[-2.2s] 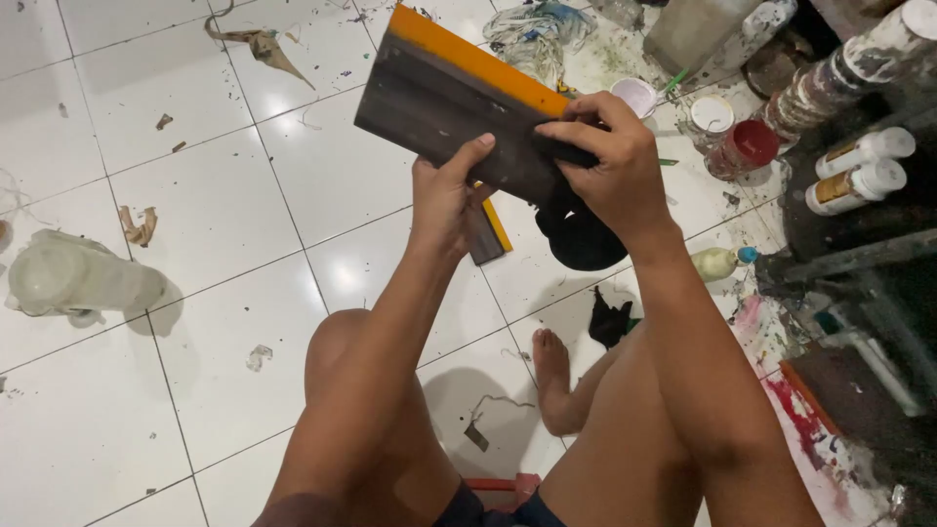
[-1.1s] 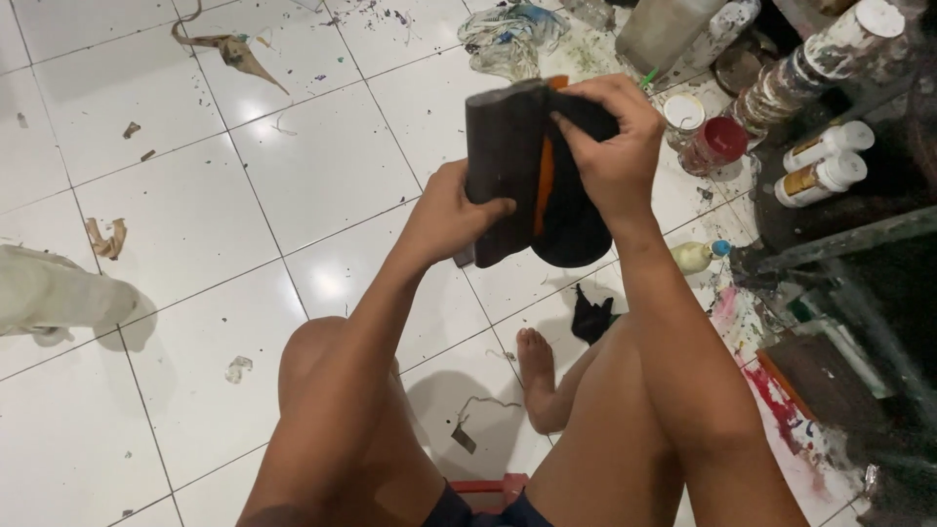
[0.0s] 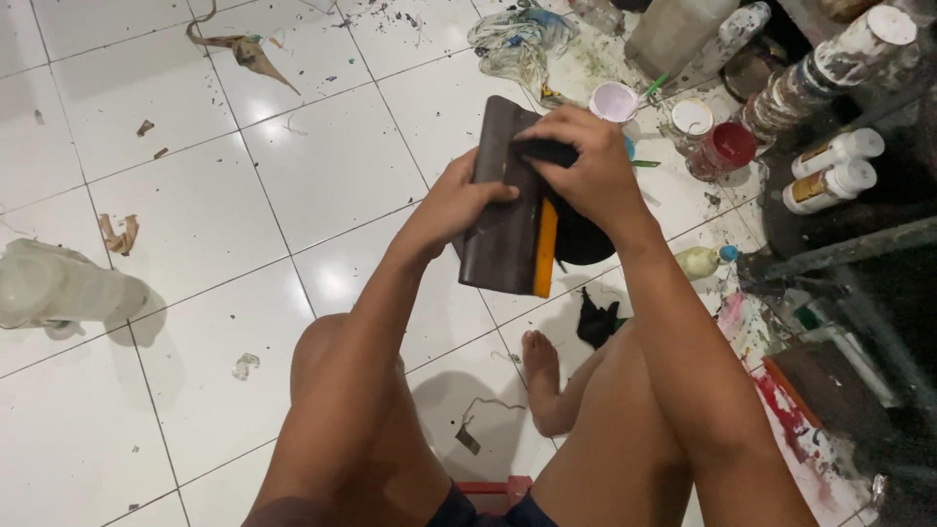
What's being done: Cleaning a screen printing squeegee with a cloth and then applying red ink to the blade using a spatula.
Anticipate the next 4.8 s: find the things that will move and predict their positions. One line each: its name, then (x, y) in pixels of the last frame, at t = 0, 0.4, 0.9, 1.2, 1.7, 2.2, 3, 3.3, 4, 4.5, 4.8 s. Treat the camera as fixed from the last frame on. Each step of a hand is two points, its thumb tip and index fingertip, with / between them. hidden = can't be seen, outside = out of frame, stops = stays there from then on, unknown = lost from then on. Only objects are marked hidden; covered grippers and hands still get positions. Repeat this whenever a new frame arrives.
dark squeegee with orange blade: (509, 202) (517, 212) (514, 200) (518, 219) (517, 196) (489, 172) (471, 153) (499, 180) (478, 165) (475, 167) (425, 136)
black cloth: (580, 227) (585, 229) (586, 220) (581, 226) (548, 101) (506, 105) (529, 237) (534, 102) (534, 227) (518, 262) (499, 237)
left hand: (523, 194)/(518, 171) (533, 208)/(527, 189) (521, 183)/(515, 171) (527, 210)/(526, 189) (524, 188)/(519, 166) (498, 167)/(486, 147) (473, 133)/(461, 129) (504, 172)/(490, 162) (474, 136)/(472, 139) (472, 124)/(449, 124) (411, 82)/(409, 97)
right hand: (524, 154)/(519, 139) (535, 141)/(530, 131) (532, 138)/(532, 122) (541, 128)/(543, 113) (524, 150)/(502, 114) (499, 158)/(469, 111) (511, 148)/(490, 108) (536, 122)/(524, 73) (521, 146)/(497, 110) (522, 150)/(494, 110) (470, 220)/(464, 141)

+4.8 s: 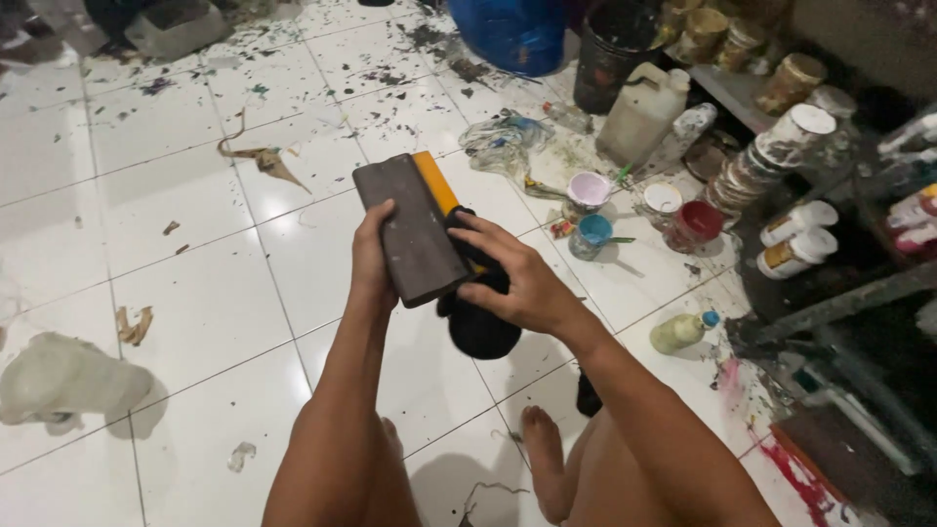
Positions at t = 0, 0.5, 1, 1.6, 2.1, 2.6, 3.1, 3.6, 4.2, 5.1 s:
dark squeegee with orange blade: (417, 228) (414, 239) (410, 236) (406, 218) (420, 230) (428, 234) (421, 226) (413, 220) (404, 223) (450, 243)
black cloth: (482, 310) (488, 312) (499, 321) (506, 309) (515, 318) (496, 328) (484, 323) (494, 322) (488, 324) (466, 339)
left hand: (404, 189)/(405, 198) (403, 202)/(408, 213) (392, 210)/(417, 198) (395, 199)/(414, 188) (420, 222)/(421, 211) (424, 210)/(428, 210) (413, 202)/(418, 210) (405, 201)/(412, 201) (393, 204)/(402, 200) (439, 210)/(442, 233)
right hand: (455, 296)/(449, 232) (467, 262)/(449, 211) (462, 269)/(442, 217) (479, 252)/(446, 211) (474, 259)/(456, 209) (472, 262)/(453, 211) (468, 262)/(447, 217) (467, 267)/(446, 225) (462, 261)/(440, 225) (480, 243)/(463, 200)

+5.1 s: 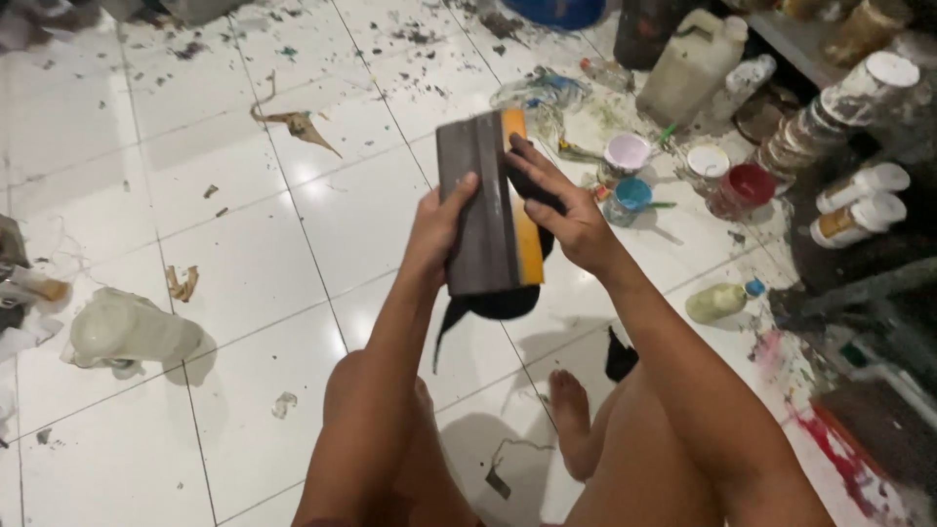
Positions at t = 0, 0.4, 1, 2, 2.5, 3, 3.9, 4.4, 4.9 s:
dark squeegee with orange blade: (490, 202) (464, 191) (465, 181) (408, 161) (435, 173) (434, 181) (481, 194) (411, 205) (409, 216)
black cloth: (505, 300) (506, 285) (512, 282) (508, 275) (539, 242) (503, 295) (534, 289) (505, 299) (558, 304)
left hand: (479, 167)/(481, 192) (456, 156)/(461, 182) (443, 150)/(460, 178) (379, 153)/(409, 159) (388, 152)/(433, 174) (399, 154)/(427, 186) (446, 157)/(464, 189) (403, 192)/(443, 205) (419, 187)/(437, 188)
right hand: (522, 202)/(505, 157) (503, 214)/(485, 172) (508, 211)/(488, 171) (499, 214)/(483, 176) (552, 168)/(546, 131) (497, 217)/(489, 176) (521, 204)/(512, 174) (512, 203)/(506, 175) (489, 236)/(491, 235)

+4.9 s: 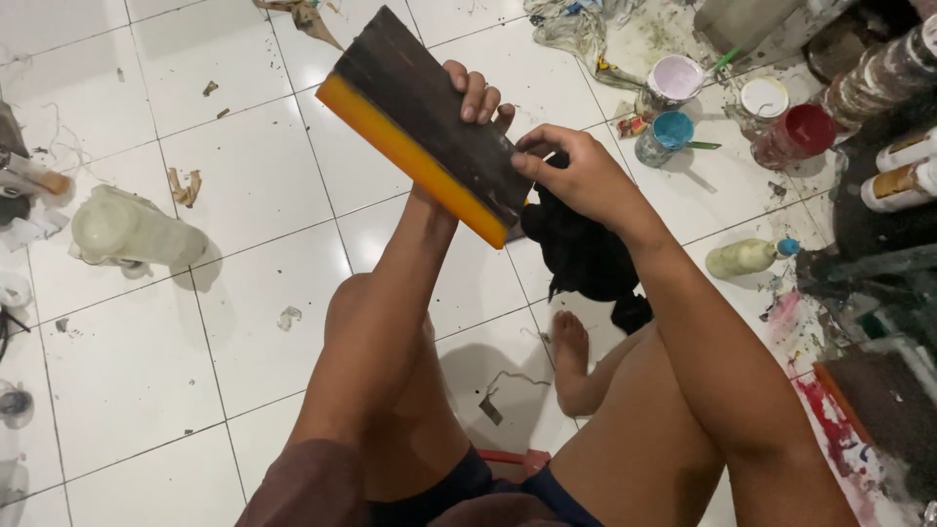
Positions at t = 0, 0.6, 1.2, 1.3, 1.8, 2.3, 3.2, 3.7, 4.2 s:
dark squeegee with orange blade: (425, 126) (463, 94) (514, 127) (520, 132) (555, 110) (603, 137) (558, 124) (538, 145) (537, 152)
black cloth: (581, 242) (553, 230) (600, 132) (597, 135) (583, 179) (645, 165) (625, 179) (616, 175) (598, 173)
left hand: (438, 91)/(459, 94) (357, 74)/(448, 69) (521, 114)/(514, 110) (531, 117)/(520, 114) (560, 153)/(529, 162) (574, 181)/(590, 139) (538, 165)/(553, 124) (555, 143)/(528, 145) (551, 126)/(535, 140)
right hand: (513, 157)/(516, 158) (541, 111)/(541, 140) (613, 78)/(626, 68) (602, 77)/(639, 53) (587, 86)/(599, 85) (746, 31)/(795, 24) (616, 81)/(618, 76) (639, 74)/(655, 57) (603, 105)/(613, 101)

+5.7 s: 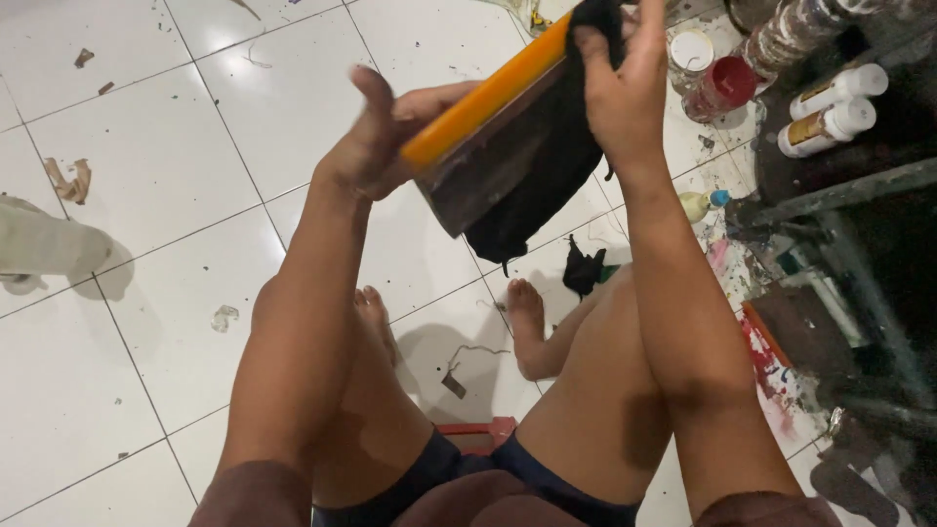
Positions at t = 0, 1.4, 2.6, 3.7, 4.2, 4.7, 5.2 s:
dark squeegee with orange blade: (498, 117) (495, 104) (489, 105) (481, 93) (499, 49) (481, 80) (438, 81)
black cloth: (549, 164) (533, 145) (523, 138) (525, 149) (528, 169) (526, 128) (485, 139)
left hand: (357, 79)/(511, 101) (512, 141)/(514, 106) (514, 152)/(517, 117) (502, 136)/(480, 50) (524, 98)/(479, 39) (494, 85)/(462, 89) (454, 65)/(436, 81)
right hand: (579, 24)/outside (532, 56)/(530, 50) (515, 62)/(498, 53) (519, 61)/(500, 48) (551, 22)/(552, 9) outside (483, 55)/(464, 25)

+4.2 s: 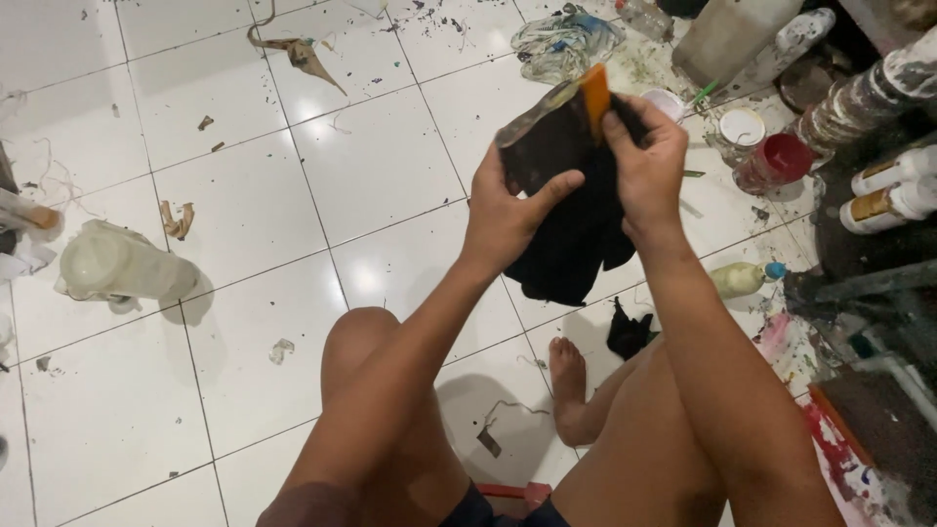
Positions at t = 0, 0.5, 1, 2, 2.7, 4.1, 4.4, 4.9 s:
dark squeegee with orange blade: (556, 135) (538, 158) (502, 159) (478, 179) (506, 259) (495, 254) (495, 239) (457, 215)
black cloth: (577, 234) (576, 199) (540, 208) (584, 199) (539, 235) (538, 271) stops
left hand: (577, 176)/(539, 126) (550, 163)/(521, 165) (517, 147)/(500, 160) (422, 94)/(468, 133) (501, 134)/(545, 186) (472, 131)/(522, 181) (453, 128)/(501, 166) (381, 127)/(448, 150)
right hand: (602, 112)/(604, 101) (653, 95)/(623, 91) (542, 139)/(527, 116) (626, 100)/(614, 94) (509, 201)/(504, 198) (495, 218)/(495, 220) (506, 195)/(504, 197) (487, 228)/(487, 224)

